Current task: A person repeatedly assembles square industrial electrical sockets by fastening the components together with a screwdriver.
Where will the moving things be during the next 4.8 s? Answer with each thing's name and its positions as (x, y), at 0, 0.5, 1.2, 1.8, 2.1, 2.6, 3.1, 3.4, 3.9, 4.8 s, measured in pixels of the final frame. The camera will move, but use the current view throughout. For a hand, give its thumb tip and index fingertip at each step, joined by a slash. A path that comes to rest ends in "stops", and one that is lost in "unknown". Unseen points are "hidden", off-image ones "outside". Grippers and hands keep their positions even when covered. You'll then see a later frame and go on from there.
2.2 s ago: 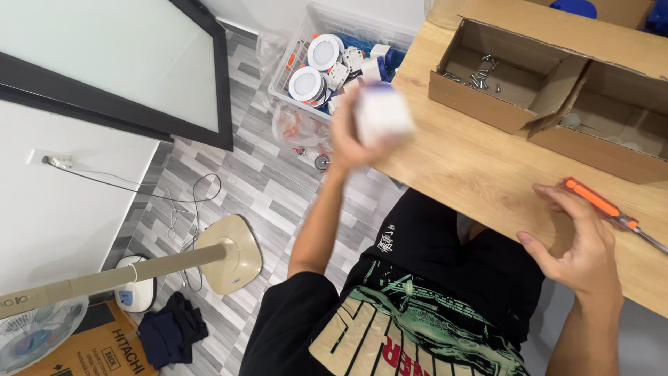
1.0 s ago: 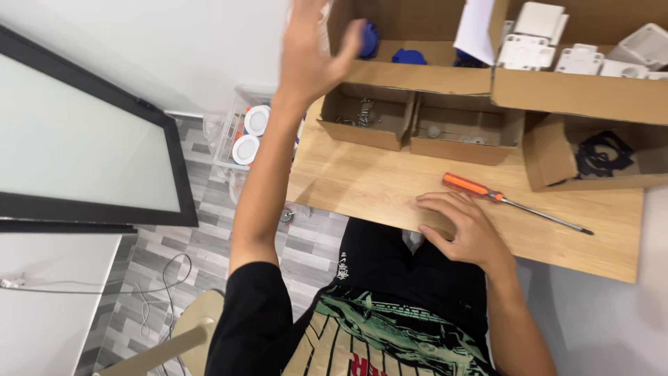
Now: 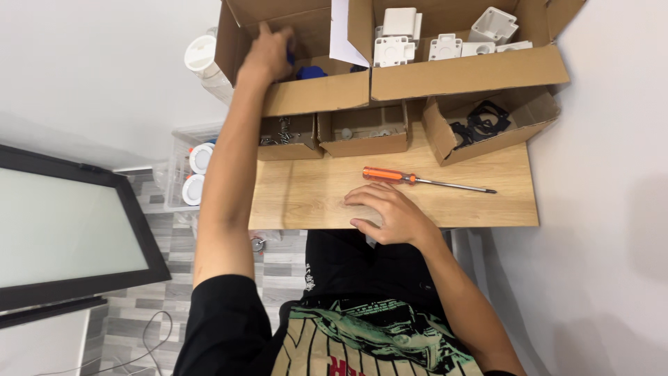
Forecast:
blue socket cover with black core: (289, 52) (280, 145) (353, 208) (354, 209) (350, 209) (350, 209) (350, 209) (355, 203) stops
black square rubber gasket: hidden hidden hidden (500, 107) (491, 144) (373, 227) (356, 211) (352, 204) stops
left hand: (289, 69)/(290, 48) (303, 163)/(272, 153) (369, 209)/(360, 192) (379, 223)/(356, 189) (353, 237)/(341, 193) (353, 236)/(347, 216) (342, 216)/(343, 219) (344, 206)/(344, 208) (346, 205)/(346, 206) (348, 211)/(348, 208)
right hand: (353, 221)/(346, 206) (418, 172)/(414, 168) (488, 125)/(494, 115) (503, 113)/(494, 105) (505, 149)/(506, 146) (389, 220)/(391, 206) (374, 211)/(375, 201) (363, 210)/(361, 207) (367, 206)/(363, 205) (362, 204)/(359, 203)

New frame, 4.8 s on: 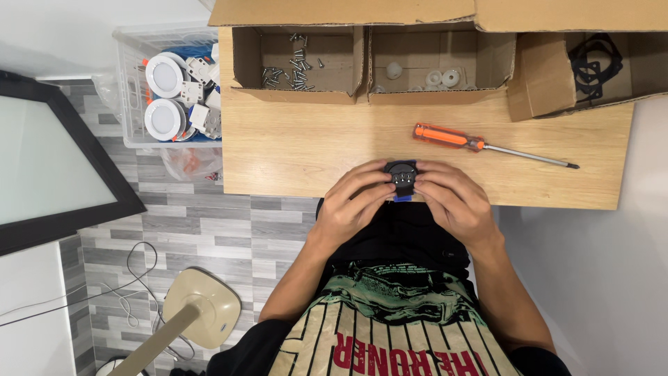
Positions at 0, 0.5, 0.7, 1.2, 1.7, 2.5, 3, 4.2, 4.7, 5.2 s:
blue socket cover with black core: (402, 178) (401, 177) (401, 178) (399, 181) (394, 180) (398, 201) (414, 222) (378, 160) (377, 156) (356, 178)
black square rubber gasket: (403, 179) (401, 178) (401, 179) (399, 183) (394, 186) (398, 207) (417, 228) (380, 166) (378, 160) (357, 179)
left hand: (395, 188)/(398, 186) (395, 188)/(395, 189) (394, 190)/(396, 189) (404, 207)/(391, 192) (399, 203)/(383, 175) (400, 218)/(390, 201) (403, 232)/(403, 219) (383, 181)/(380, 145) (375, 181)/(374, 138) (362, 209)/(343, 148)
right hand: (415, 179)/(411, 179) (413, 182)/(410, 182) (415, 181)/(410, 184) (417, 190)/(410, 186) (421, 171)/(414, 160) (412, 191)/(412, 190) (434, 220)/(445, 212) outside outside outside

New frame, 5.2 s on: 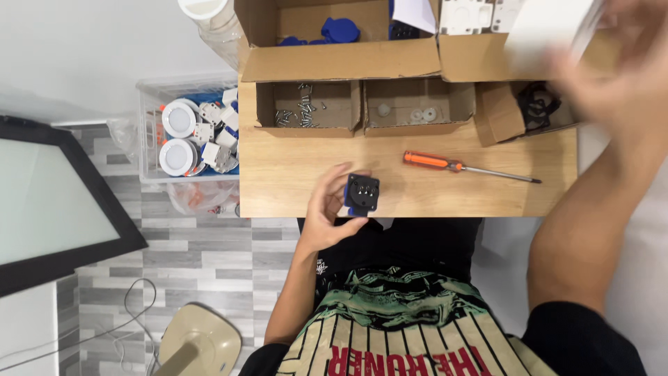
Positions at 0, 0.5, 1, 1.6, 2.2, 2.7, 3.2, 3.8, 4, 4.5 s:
blue socket cover with black core: (361, 194) (332, 206) (375, 206) (399, 198) stops
black square rubber gasket: (362, 193) (334, 205) (378, 205) hidden hidden hidden hidden hidden hidden hidden
white square socket housing: (549, 31) (392, 200) (399, 195) (406, 189) (406, 187) (407, 185) (394, 196) stops
small white round grommet: (383, 110) (383, 110) (383, 110) (383, 110) (383, 110) (383, 110) (383, 110) (383, 110) (388, 111) (395, 93)
left hand: (367, 219)/(350, 168) (336, 231)/(336, 181) (393, 225)/(372, 196) (403, 214)/(402, 189) (403, 216)/(402, 190) (406, 211)/(403, 193) (407, 215)/(402, 194) (404, 215)/(399, 188) stops
right hand: (553, 44)/(601, 8) (387, 213)/(408, 195) (388, 209)/(398, 178) (392, 213)/(406, 174) (394, 212)/(406, 175) (392, 213)/(404, 174) (407, 226)/(405, 166) (398, 102)/(377, 106) (404, 108)/(377, 112) (404, 96)/(396, 100)

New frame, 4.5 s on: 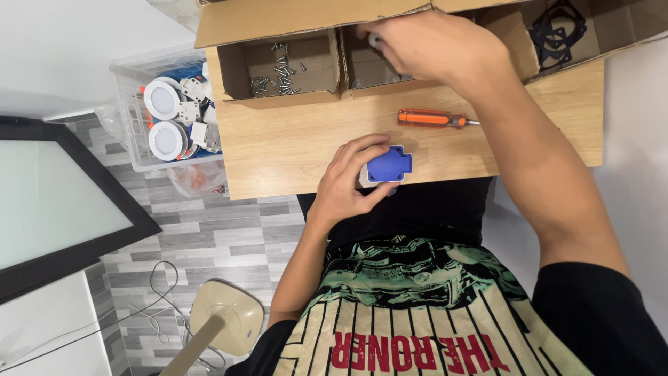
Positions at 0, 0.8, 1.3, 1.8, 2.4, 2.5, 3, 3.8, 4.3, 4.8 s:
blue socket cover with black core: (388, 165) (377, 165) (377, 172) (379, 186) (391, 193) (392, 191) (370, 191) (380, 169) stops
small white round grommet: (375, 40) (422, 152) (406, 168) (408, 174) hidden hidden hidden hidden hidden hidden
orange-handled screwdriver: (459, 121) (459, 121) (459, 121) (459, 121) (459, 121) (459, 121) (459, 121) (470, 123) (483, 66) (326, 54)
left hand: (398, 182)/(387, 149) (395, 183)/(374, 147) (393, 186)/(374, 155) (391, 198)/(378, 174) (379, 194)/(398, 195) (378, 195)/(399, 194) (377, 201)/(367, 181) (393, 189)/(384, 161) (395, 187)/(384, 157) (394, 185)/(383, 155)
right hand: (386, 42)/(378, 48) (415, 161)/(417, 146) (406, 170)/(404, 161) (403, 182)/(405, 170) (406, 144)/(406, 175) (402, 139)/(410, 177) (401, 176)/(397, 161) (438, 131)/(444, 105) (539, 87)/(553, 45) (348, 72)/(352, 57)

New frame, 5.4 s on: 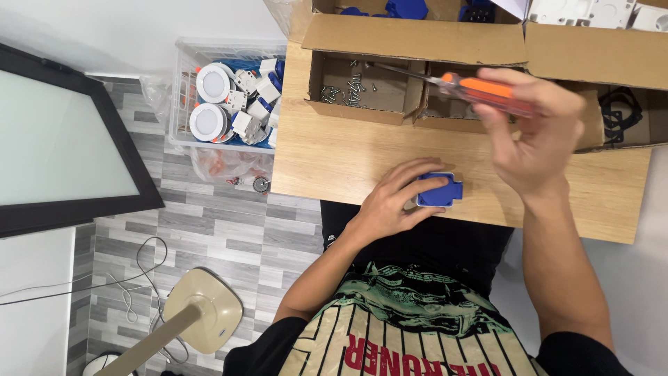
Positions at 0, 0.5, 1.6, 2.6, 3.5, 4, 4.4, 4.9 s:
orange-handled screwdriver: (449, 84) (488, 118) (510, 180) (541, 194) (542, 166) (512, 163) (507, 172) (498, 174)
small metal screw: (367, 65) (377, 90) (374, 172) (404, 194) (479, 179) (479, 178) (473, 179) (467, 179)
left hand: (445, 210)/(445, 181) (425, 213)/(415, 169) (378, 175)/(377, 167) (403, 199)/(403, 192) (456, 213)/(444, 180) stops
right hand: (479, 103)/(512, 90) (530, 139)/(580, 132) (569, 193)/(606, 183) (612, 205)/(632, 180) (574, 173)/(654, 120) (541, 170)/(579, 107) (485, 193)/(527, 126) (508, 184)/(526, 128)

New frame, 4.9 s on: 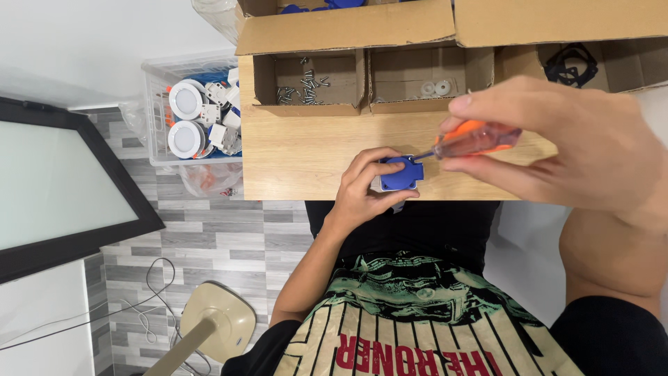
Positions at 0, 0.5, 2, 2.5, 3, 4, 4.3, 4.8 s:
orange-handled screwdriver: (441, 149) (443, 150) (439, 153) (427, 157) (425, 153) (431, 154) (435, 155) (430, 159)
right hand: (452, 158)/(457, 99) (462, 163)/(444, 120) (477, 160)/(433, 124) (414, 189)/(425, 125) (416, 172)/(425, 123) (397, 174)/(437, 118) (456, 168)/(425, 125) (403, 195)/(427, 126)

